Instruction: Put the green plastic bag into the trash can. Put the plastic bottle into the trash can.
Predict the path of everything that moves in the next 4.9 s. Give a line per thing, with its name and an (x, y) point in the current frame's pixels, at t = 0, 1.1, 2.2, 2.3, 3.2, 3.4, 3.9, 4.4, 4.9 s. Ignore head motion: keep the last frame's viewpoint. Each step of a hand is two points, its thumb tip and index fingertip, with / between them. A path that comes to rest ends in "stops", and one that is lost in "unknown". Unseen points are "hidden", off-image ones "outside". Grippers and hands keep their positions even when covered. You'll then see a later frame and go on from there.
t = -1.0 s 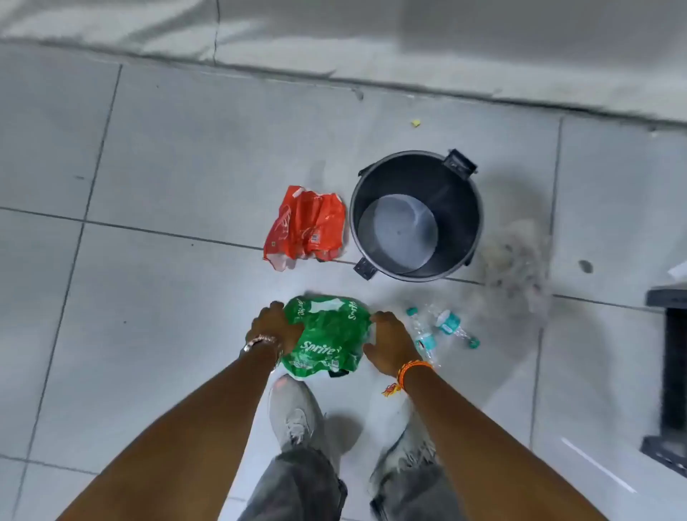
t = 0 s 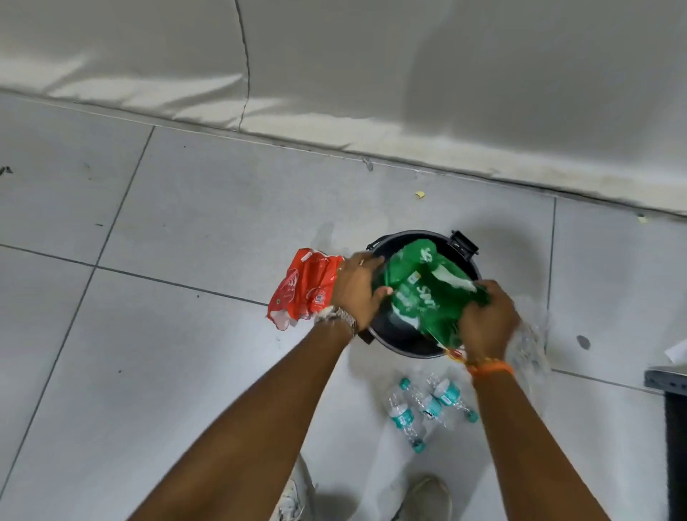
clear bottle with teal label: (403, 418) (403, 418) (388, 413) (386, 407) (376, 295) stops
clear bottle with teal label: (449, 393) (449, 393) (449, 393) (449, 393) (449, 393) (449, 393) (444, 381) (442, 288) (400, 327)
transparent plastic bag: (528, 360) (528, 360) (528, 360) (528, 360) (528, 360) (528, 360) (528, 360) (528, 360) (513, 337)
left hand: (386, 290)/(380, 261) (359, 295)/(355, 286) stops
right hand: (477, 311)/(468, 286) (413, 401)/(416, 372) (385, 429)/(402, 402) (389, 423)/(400, 395) (419, 293)/(432, 282) (525, 341)/(525, 342) (443, 395)/(464, 375) (441, 297)/(474, 279) (487, 350)/(544, 330)

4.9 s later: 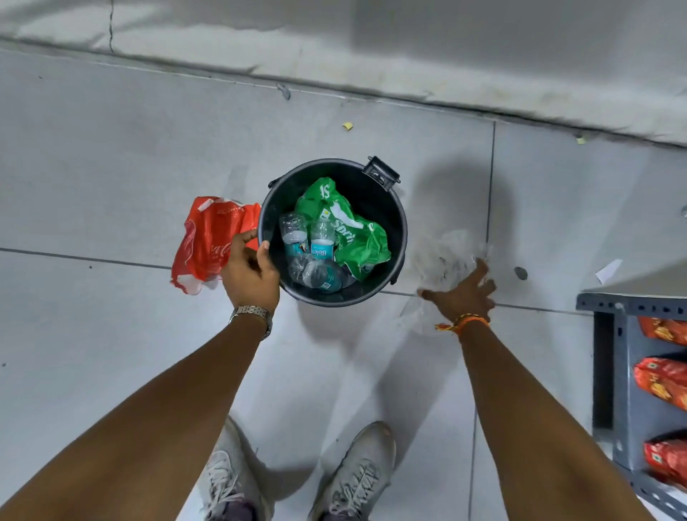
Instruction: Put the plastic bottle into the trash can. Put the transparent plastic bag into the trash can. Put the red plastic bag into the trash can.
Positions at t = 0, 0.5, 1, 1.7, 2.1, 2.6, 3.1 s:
transparent plastic bag: (445, 274) (481, 221) (343, 205) (304, 196) stops
red plastic bag: (213, 242) (213, 242) (213, 242) (212, 243) (175, 226) (336, 252) (316, 248)
left hand: (259, 243)/(257, 235) (261, 243)/(257, 235) (262, 240)/(257, 233) (136, 367)/(140, 362) (120, 331)/(129, 324) (177, 295)/(177, 291) (204, 322)/(203, 321)
right hand: (420, 291)/(477, 263) (482, 251)/(524, 205) (317, 253)/(321, 222) (145, 257)/(180, 204) (168, 230)/(145, 187) (302, 256)/(317, 199) (290, 253)/(315, 206)

